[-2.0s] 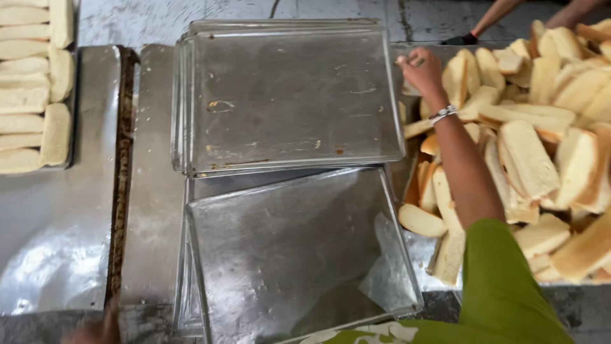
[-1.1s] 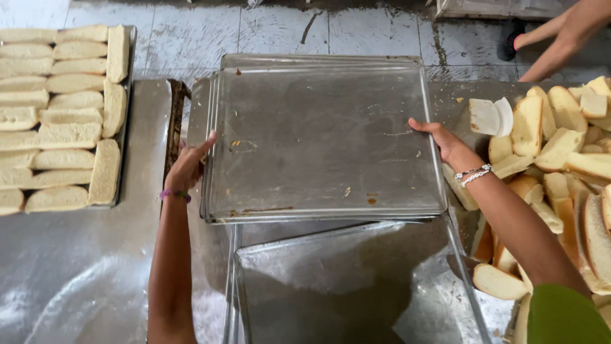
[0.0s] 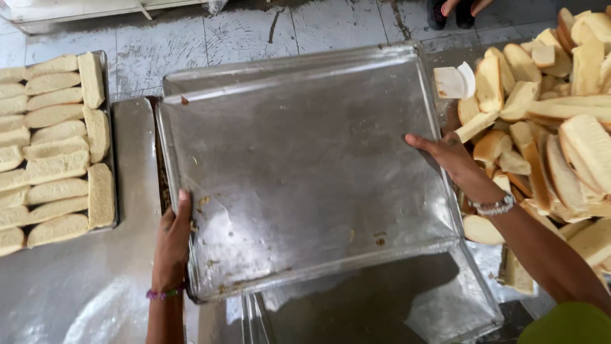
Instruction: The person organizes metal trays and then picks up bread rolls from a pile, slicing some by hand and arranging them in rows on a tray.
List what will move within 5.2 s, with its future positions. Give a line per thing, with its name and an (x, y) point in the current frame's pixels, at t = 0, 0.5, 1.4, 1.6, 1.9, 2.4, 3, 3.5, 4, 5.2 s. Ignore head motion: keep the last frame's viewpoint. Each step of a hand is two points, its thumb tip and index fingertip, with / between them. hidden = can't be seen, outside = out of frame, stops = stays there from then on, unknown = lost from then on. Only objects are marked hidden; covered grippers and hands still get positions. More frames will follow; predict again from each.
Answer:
stack of metal baking trays: (307, 177) (324, 244) (335, 254) (332, 253) (330, 256) (348, 259) (378, 326) (338, 246) (336, 251) (361, 261)
left hand: (185, 195)/(198, 217) (205, 272)/(220, 285) outside outside outside/(267, 326) (227, 301)/(214, 279) outside (270, 312)/(289, 297) (267, 285)/(286, 271) outside
right hand: (411, 141)/(427, 149) (414, 202)/(420, 202) (256, 174)/(272, 164) (244, 173)/(276, 174) (242, 177)/(266, 173) (479, 253)/(477, 271) outside (400, 305)/(387, 307) (392, 267)/(375, 260) outside

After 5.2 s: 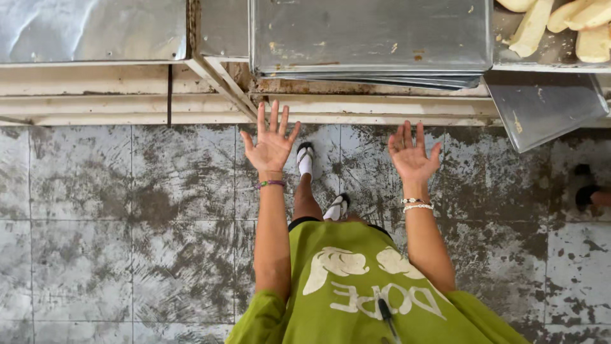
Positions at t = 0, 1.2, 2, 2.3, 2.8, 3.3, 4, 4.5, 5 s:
stack of metal baking trays: (370, 33) (370, 33) (342, 30) (328, 40) stops
left hand: (239, 128)/(261, 101) (204, 97)/(218, 91) (290, 94)/(304, 76) (263, 153)/(275, 133) (190, 167)/(196, 157) outside outside outside outside
right hand: (441, 142)/(421, 124) (441, 170)/(441, 171) (502, 88)/(468, 83) (542, 110)/(520, 102) (516, 5)/(503, 3) outside outside outside outside

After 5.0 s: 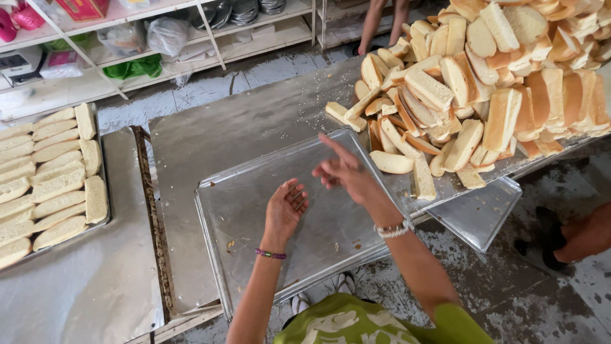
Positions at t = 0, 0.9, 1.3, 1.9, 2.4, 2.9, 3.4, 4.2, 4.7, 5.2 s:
sheet of brown paper: hidden hidden hidden hidden hidden hidden hidden (254, 96) (255, 140) (282, 216)
left hand: (285, 185)/(294, 182) (282, 195)/(290, 190) (277, 195)/(283, 190) (276, 199)/(283, 194) (275, 199)/(282, 194) (275, 200)/(282, 196) (273, 201)/(280, 196) (258, 206)/(255, 201) (262, 245)/(251, 234) (269, 212)/(277, 207)
right hand: (323, 165)/(323, 141) (306, 184)/(303, 175) (318, 179)/(318, 172) (315, 177)/(312, 175) (311, 179)/(308, 179) (311, 181)/(309, 180) (310, 181)/(308, 181) (310, 206)/(309, 200) (266, 153)/(269, 150) (276, 219)/(276, 210)

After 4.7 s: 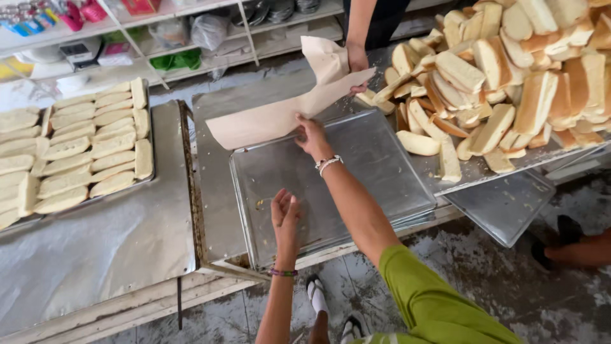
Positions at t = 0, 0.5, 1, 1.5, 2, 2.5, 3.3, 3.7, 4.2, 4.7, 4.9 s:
sheet of brown paper: (291, 105) (312, 177) (309, 183) (337, 187) (300, 179) (316, 175) (334, 134) (356, 126) (365, 129) (372, 179) (361, 147)
left hand: (292, 201)/(281, 192) (299, 172)/(307, 170) (303, 186)/(319, 174) (329, 238)/(322, 198) (309, 186)/(321, 172) (303, 172)/(310, 167) (324, 154)/(328, 141) (362, 164)/(347, 142) (309, 164)/(339, 127) (306, 171)/(333, 134) (306, 179)/(342, 137)
right hand: (300, 119)/(302, 117) (306, 178)/(306, 172) (317, 181)/(322, 173) (357, 155)/(354, 168) (316, 180)/(314, 178) (315, 175)/(311, 167) (337, 137)/(333, 138) (363, 122)/(358, 126) (360, 140)/(360, 126) (365, 192)/(361, 180) (354, 168)/(351, 153)

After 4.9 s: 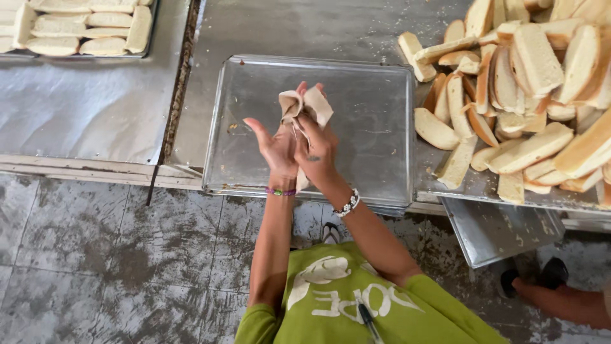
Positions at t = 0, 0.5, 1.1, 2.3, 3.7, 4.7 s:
sheet of brown paper: (305, 108) (277, 109) (156, 186) hidden hidden hidden
bunch of sliced bread rolls: hidden hidden hidden hidden (441, 112) (469, 99)
left hand: (241, 121)/(301, 89) (217, 152)/(255, 114) (159, 208)/(158, 196) (150, 179)/(149, 175) (435, 103)/(410, 99) (480, 80)/(468, 79)
right hand: (300, 129)/(299, 111) (264, 126)/(270, 102) (149, 208)/(160, 210) (151, 181)/(151, 176) (446, 134)/(473, 122) (475, 110)/(506, 84)

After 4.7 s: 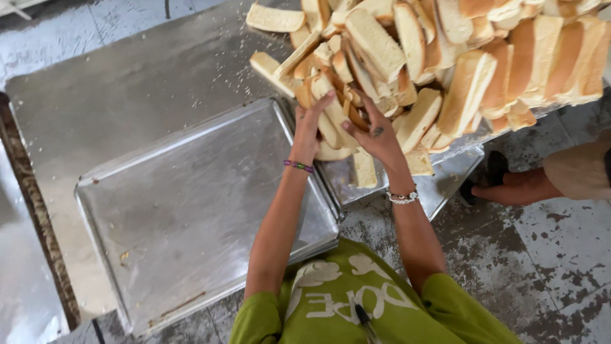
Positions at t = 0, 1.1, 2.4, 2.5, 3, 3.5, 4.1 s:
bunch of sliced bread rolls: (332, 113) (207, 187) (161, 177) (158, 180) (120, 176) (133, 169) (83, 198)
flat bread roll half: hidden hidden (156, 192) (156, 195) (131, 221) (135, 216) (48, 224)
bread roll half with torn end: hidden hidden hidden hidden (119, 193) (102, 157) (50, 198)
left hand: (331, 94)/(325, 90) (196, 198)/(175, 187) (134, 179)/(131, 174) (143, 179)/(141, 172) (119, 200)/(118, 185) (130, 221)/(120, 203) (50, 240)/(45, 227)
right hand: (341, 124)/(356, 88) (218, 198)/(222, 175) (136, 189)/(151, 147) (135, 193)/(144, 148) (112, 187)/(97, 163) (109, 164)/(108, 143) (63, 197)/(53, 175)

